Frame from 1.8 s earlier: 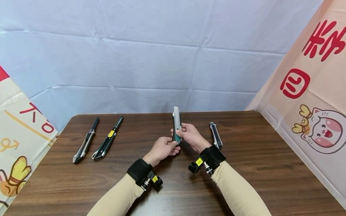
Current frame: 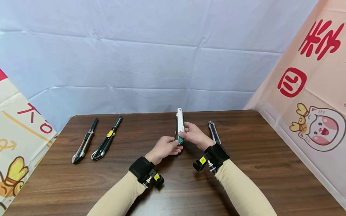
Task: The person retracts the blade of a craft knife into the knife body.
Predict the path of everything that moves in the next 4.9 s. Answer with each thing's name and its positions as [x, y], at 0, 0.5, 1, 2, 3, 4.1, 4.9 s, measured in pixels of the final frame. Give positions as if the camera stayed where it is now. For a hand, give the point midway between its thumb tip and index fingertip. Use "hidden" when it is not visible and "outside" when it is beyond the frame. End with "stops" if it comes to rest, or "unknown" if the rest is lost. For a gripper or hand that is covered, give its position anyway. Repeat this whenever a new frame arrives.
silver craft knife with teal slider: [180, 127] [192, 127] [202, 130] [200, 136] [199, 139] [202, 135] [202, 135]
black craft knife with yellow slider: [105, 142] [105, 142] [105, 142] [105, 142] [105, 142] [107, 138] [109, 136]
left hand: [183, 142] [195, 142] [202, 141] [198, 142] [175, 136] [115, 135] [116, 140]
right hand: [184, 129] [195, 129] [206, 130] [205, 136] [200, 132] [168, 135] [167, 133]

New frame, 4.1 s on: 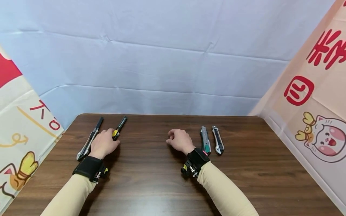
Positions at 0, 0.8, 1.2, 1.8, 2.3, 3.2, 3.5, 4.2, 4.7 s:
black craft knife with yellow slider: [113, 137] [115, 136] [135, 131] [160, 132] [169, 133] [175, 140] [176, 141] [179, 138] [179, 139]
left hand: [120, 135] [121, 140] [140, 132] [166, 133] [176, 136] [175, 144] [176, 147] [180, 147] [181, 148]
right hand: [171, 137] [171, 136] [169, 135] [171, 132] [174, 131] [181, 129] [181, 129] [180, 125] [179, 125]

